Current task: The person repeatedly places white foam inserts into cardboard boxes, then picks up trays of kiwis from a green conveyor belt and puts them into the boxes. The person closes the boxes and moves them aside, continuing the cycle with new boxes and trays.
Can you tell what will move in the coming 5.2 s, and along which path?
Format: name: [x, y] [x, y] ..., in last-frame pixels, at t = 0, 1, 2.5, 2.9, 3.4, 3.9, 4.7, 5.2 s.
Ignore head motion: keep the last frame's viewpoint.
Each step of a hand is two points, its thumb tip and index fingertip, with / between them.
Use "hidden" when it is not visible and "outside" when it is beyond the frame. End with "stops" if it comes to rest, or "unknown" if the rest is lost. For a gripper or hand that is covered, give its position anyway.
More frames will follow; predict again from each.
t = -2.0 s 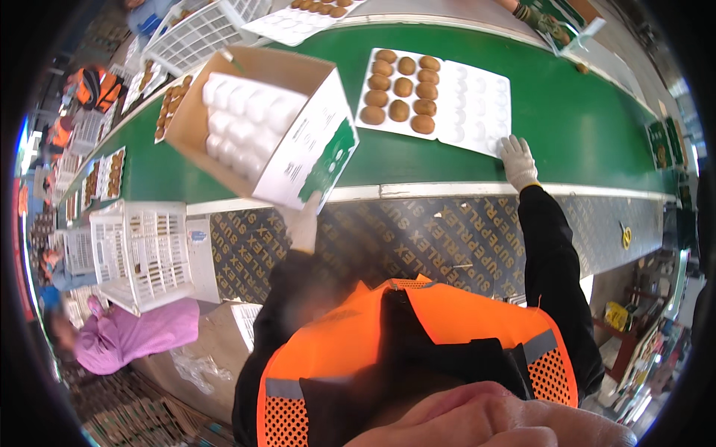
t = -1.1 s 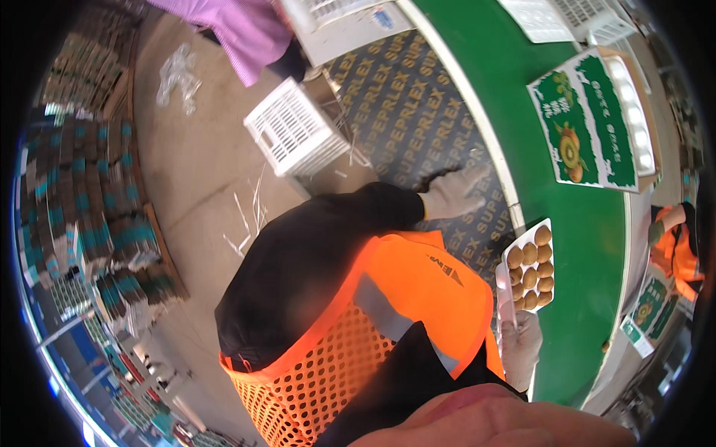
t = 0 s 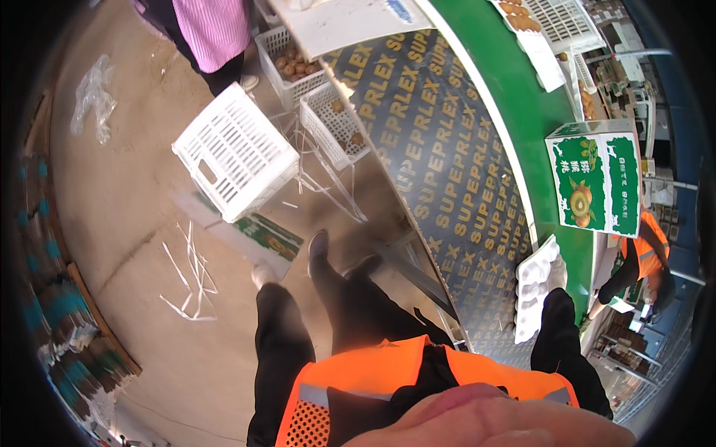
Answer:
green and white cardboard kiwi box: [252, 231] [447, 98] outside outside outside outside outside outside
white foam clamshell tray of kiwis: [539, 285] [659, 216] stops
left hand: [260, 259]/[263, 263] [291, 260]/[285, 207] unknown
right hand: [555, 254]/[553, 256] [594, 203]/[576, 171] unknown

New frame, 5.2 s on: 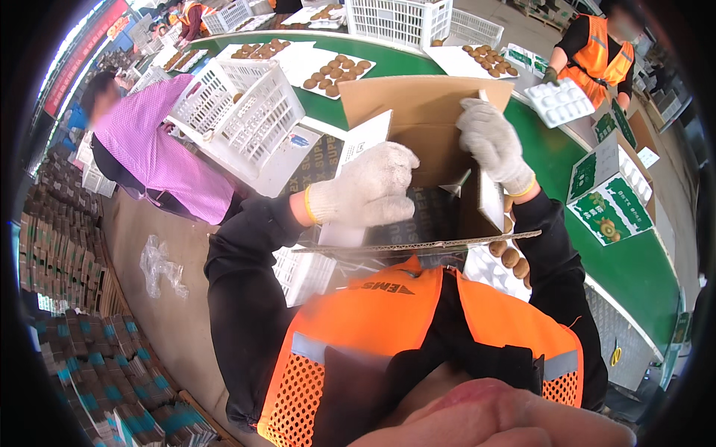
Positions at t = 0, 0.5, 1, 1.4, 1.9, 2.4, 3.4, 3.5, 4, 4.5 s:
green and white cardboard kiwi box: [420, 168] [400, 169] [386, 167] [349, 166] [358, 134] [353, 140] [355, 147] [354, 145] [339, 150] [346, 141]
white foam clamshell tray of kiwis: [500, 255] [500, 255] [500, 255] [500, 255] [500, 255] [500, 255] [485, 202] [483, 207] [453, 209] [476, 181]
left hand: [403, 201]/[408, 182] [416, 186]/[439, 184] [373, 175]/[377, 123] [306, 156]/[307, 122] [273, 175]/[303, 163] [295, 128]/[303, 121] [308, 128]/[318, 115] [307, 132]/[316, 118] [295, 146]/[299, 129] [308, 137]/[319, 133]
right hand: [467, 140]/[464, 138] [447, 109]/[447, 92] [476, 134]/[460, 123] [418, 202]/[416, 191] [368, 135]/[366, 127] [353, 182]/[357, 176] [503, 208]/[519, 180] [497, 204]/[513, 188] [470, 220]/[472, 217] [509, 187]/[506, 184]

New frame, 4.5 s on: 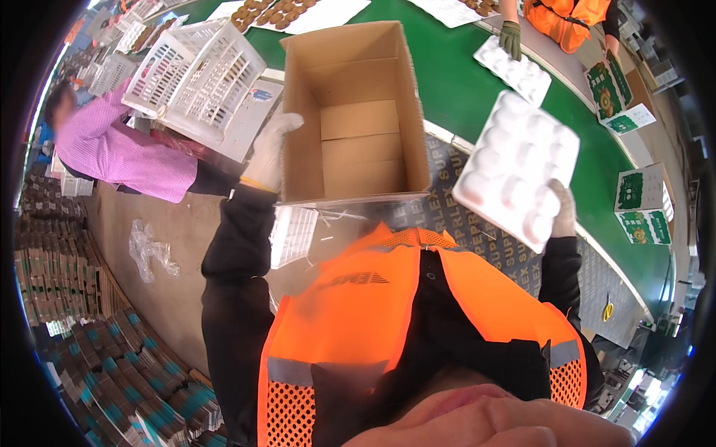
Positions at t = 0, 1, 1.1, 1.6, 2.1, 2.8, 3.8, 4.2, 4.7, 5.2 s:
green and white cardboard kiwi box: [354, 117] [412, 128] [424, 131] [425, 130] [430, 129] [297, 121] [289, 140] [294, 135] [307, 112] [321, 107]
white foam clamshell tray of kiwis: [517, 170] [421, 134] [434, 144] [438, 154] [414, 149] [327, 119] [318, 131] [321, 123] [308, 128] [314, 128]
white foam clamshell tray of kiwis: [311, 11] [311, 11] [311, 11] [311, 11] [311, 11] [311, 11] [435, 94] [447, 104] [455, 116] [403, 7]
left hand: [299, 117]/[313, 106] [390, 135]/[366, 109] [401, 138]/[370, 109] [406, 131]/[371, 104] [387, 135]/[366, 109] [242, 158]/[254, 151] [224, 182]/[238, 169] [228, 171]/[247, 155] [256, 141]/[263, 125] [279, 129]/[268, 118]
right hand: [556, 182]/[546, 173] [410, 133]/[411, 116] [423, 146]/[422, 125] [432, 149]/[437, 137] [492, 162]/[472, 152] [429, 66]/[422, 55] [416, 83]/[429, 69] [456, 93]/[468, 99] [495, 100]/[492, 104] outside

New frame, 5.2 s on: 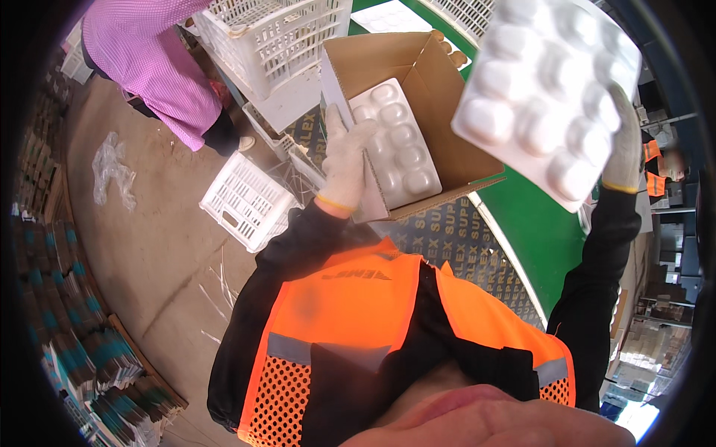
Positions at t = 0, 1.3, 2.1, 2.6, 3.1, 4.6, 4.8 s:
green and white cardboard kiwi box: [408, 125] [381, 131] [349, 144] [324, 144] [358, 132] [364, 125] [365, 124]
white foam clamshell tray of kiwis: [548, 95] [384, 142] [332, 160] [321, 157] [355, 151] [360, 142] [363, 139]
white foam clamshell tray of kiwis: [408, 28] [408, 28] [433, 79] [454, 143] [477, 169] [515, 216] [512, 218]
left hand: [361, 125]/[337, 105] [351, 124]/[332, 89] [259, 170]/[269, 159] [262, 168]/[264, 161] [305, 137]/[304, 120] [330, 127]/[327, 101] [337, 121]/[331, 97]
right hand: [597, 90]/[588, 72] [405, 70]/[394, 49] [461, 120]/[463, 110] [499, 187]/[500, 176] [440, 155]/[444, 143] [541, 211]/[532, 215] [538, 218]/[529, 218]

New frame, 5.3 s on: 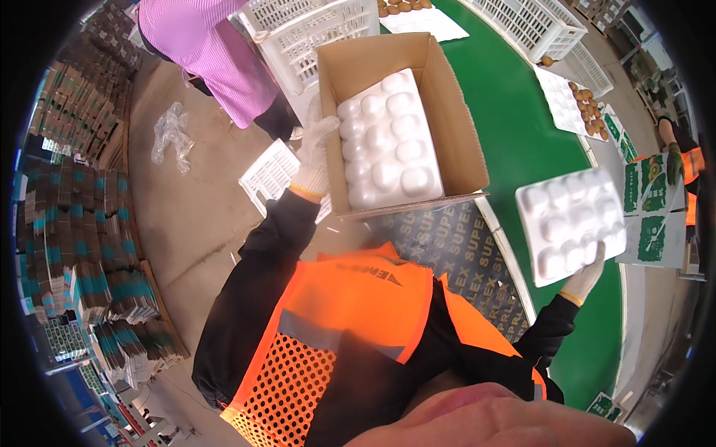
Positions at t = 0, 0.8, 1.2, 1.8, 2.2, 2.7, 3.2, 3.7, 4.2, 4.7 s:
green and white cardboard kiwi box: [397, 125] [413, 128] [401, 127] [491, 139] [583, 177] stops
green and white cardboard kiwi box: hidden hidden hidden hidden hidden [420, 444] [420, 444] [420, 444] [420, 443] outside
white foam clamshell tray of kiwis: [571, 225] [419, 139] [396, 144] [498, 132] [614, 165] stops
left hand: [340, 114]/[341, 84] [352, 126]/[343, 94] [372, 169]/[370, 157] [433, 182]/[422, 174] [531, 241]/[528, 237] [476, 253]/[466, 259] [466, 236]/[454, 241] [416, 385]/[426, 375] [427, 393]/[434, 379] [440, 423]/[428, 411]
right hand: [586, 249]/[594, 239] [420, 106]/[435, 114] [404, 119]/[407, 118] [496, 217]/[509, 221] [573, 238]/[585, 220] [451, 390]/[463, 382] outside [363, 431]/[355, 428] [358, 420]/[345, 420] outside

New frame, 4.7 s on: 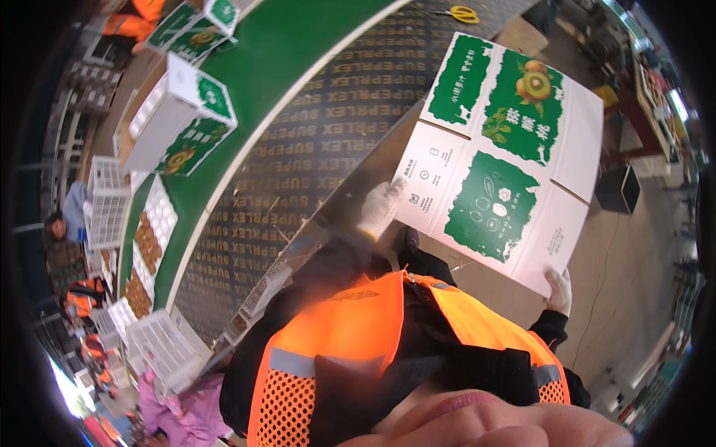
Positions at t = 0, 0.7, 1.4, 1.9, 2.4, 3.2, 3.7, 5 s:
green and white cardboard kiwi box: [503, 162] [446, 130] [394, 149] [312, 197] [307, 279] [147, 290] [126, 319] [118, 415]
left hand: [400, 179]/[398, 194] outside unknown

